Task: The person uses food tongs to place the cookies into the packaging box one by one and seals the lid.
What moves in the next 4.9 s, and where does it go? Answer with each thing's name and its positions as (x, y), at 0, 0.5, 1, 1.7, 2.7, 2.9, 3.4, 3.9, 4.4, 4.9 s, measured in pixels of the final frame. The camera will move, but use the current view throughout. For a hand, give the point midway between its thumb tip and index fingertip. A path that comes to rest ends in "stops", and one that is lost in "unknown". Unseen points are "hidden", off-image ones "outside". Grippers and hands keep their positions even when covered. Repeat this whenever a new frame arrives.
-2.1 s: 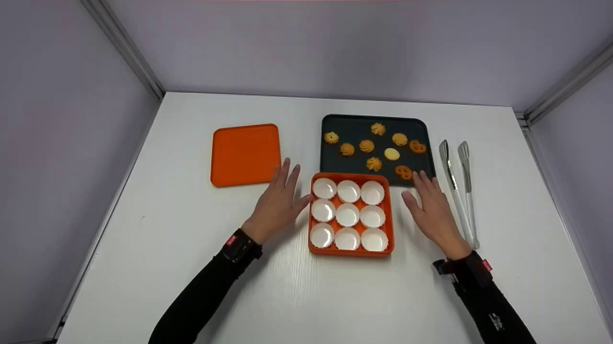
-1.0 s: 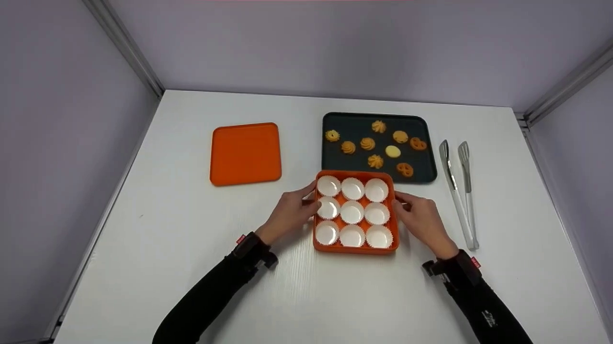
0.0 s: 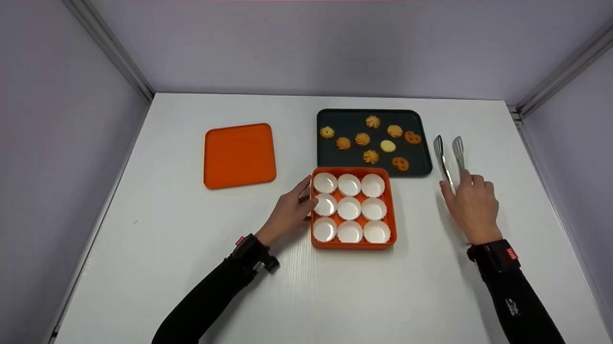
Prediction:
metal food tongs: (456, 182) (459, 186) (475, 176) (431, 177) (414, 181) stops
right hand: (453, 179) (456, 197) (475, 182) (429, 182) (412, 186) (412, 186) (415, 185) (417, 188) (415, 185) (413, 184)

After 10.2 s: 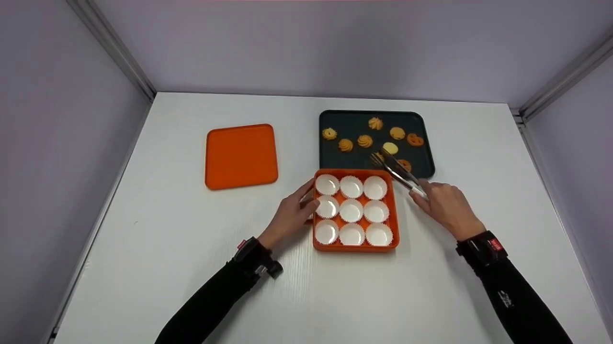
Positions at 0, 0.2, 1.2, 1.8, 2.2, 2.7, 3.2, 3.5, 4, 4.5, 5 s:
metal food tongs: (417, 188) (417, 188) (421, 182) (390, 203) (380, 205) (377, 206) (377, 206) (377, 205) (382, 204) (408, 184) (426, 176)
golden flower-shaped cookie: (378, 158) (379, 157) (377, 145) (339, 175) (331, 182) (329, 184) (328, 185) stops
right hand: (414, 191) (413, 191) (417, 185) (387, 205) (379, 210) (377, 210) (376, 208) (376, 208) (380, 209) (405, 189) (424, 179)

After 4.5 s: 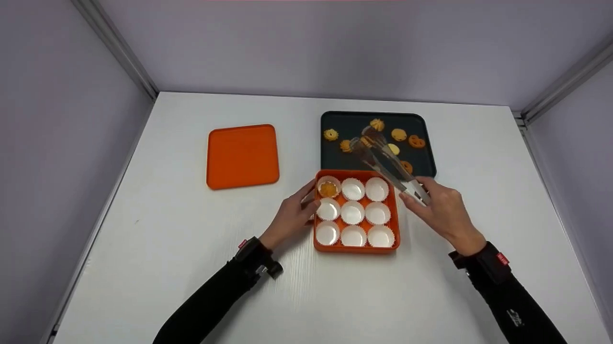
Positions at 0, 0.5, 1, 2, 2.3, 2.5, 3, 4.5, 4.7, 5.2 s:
metal food tongs: (409, 185) (427, 177) (424, 177) (410, 169) (409, 170) (409, 170) (410, 170) (419, 188) (419, 195) (415, 204)
golden swirl cookie: (366, 142) (366, 142) (366, 142) (366, 142) (366, 142) (366, 142) (368, 142) (368, 155) (365, 162) (360, 178)
right hand: (406, 190) (425, 180) (424, 182) (409, 174) (409, 176) (409, 176) (409, 172) (419, 192) (417, 198) (417, 210)

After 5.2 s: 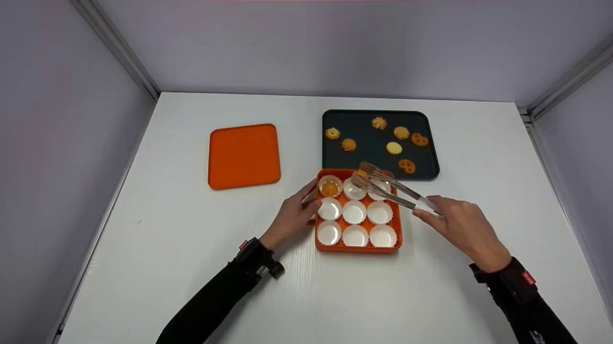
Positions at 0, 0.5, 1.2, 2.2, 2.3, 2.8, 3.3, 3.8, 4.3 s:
metal food tongs: (418, 203) (412, 205) (409, 205) (412, 176) (409, 173) (401, 161) (397, 160) stops
golden swirl cookie: (361, 177) (357, 184) (353, 188) stops
right hand: (419, 209) (416, 213) (414, 214) (412, 179) (410, 176) (402, 167) (397, 167) stops

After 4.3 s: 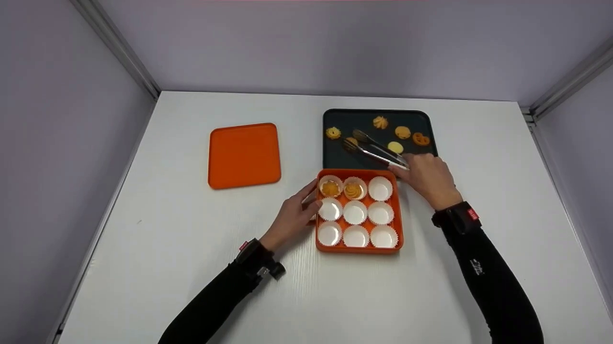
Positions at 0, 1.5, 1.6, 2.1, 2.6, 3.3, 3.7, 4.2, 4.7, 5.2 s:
metal food tongs: (397, 161) (408, 168) (411, 169) (420, 178) (432, 191) (441, 206) (439, 207) (434, 207) (432, 206) (432, 195)
round ridged brown cookie: (351, 144) (362, 145) (363, 146) (367, 152) (374, 163) (382, 182) (382, 187) (380, 189) stops
right hand: (395, 166) (410, 174) (411, 175) (421, 184) (433, 197) (442, 213) (445, 214) (440, 214) (438, 212) (436, 202)

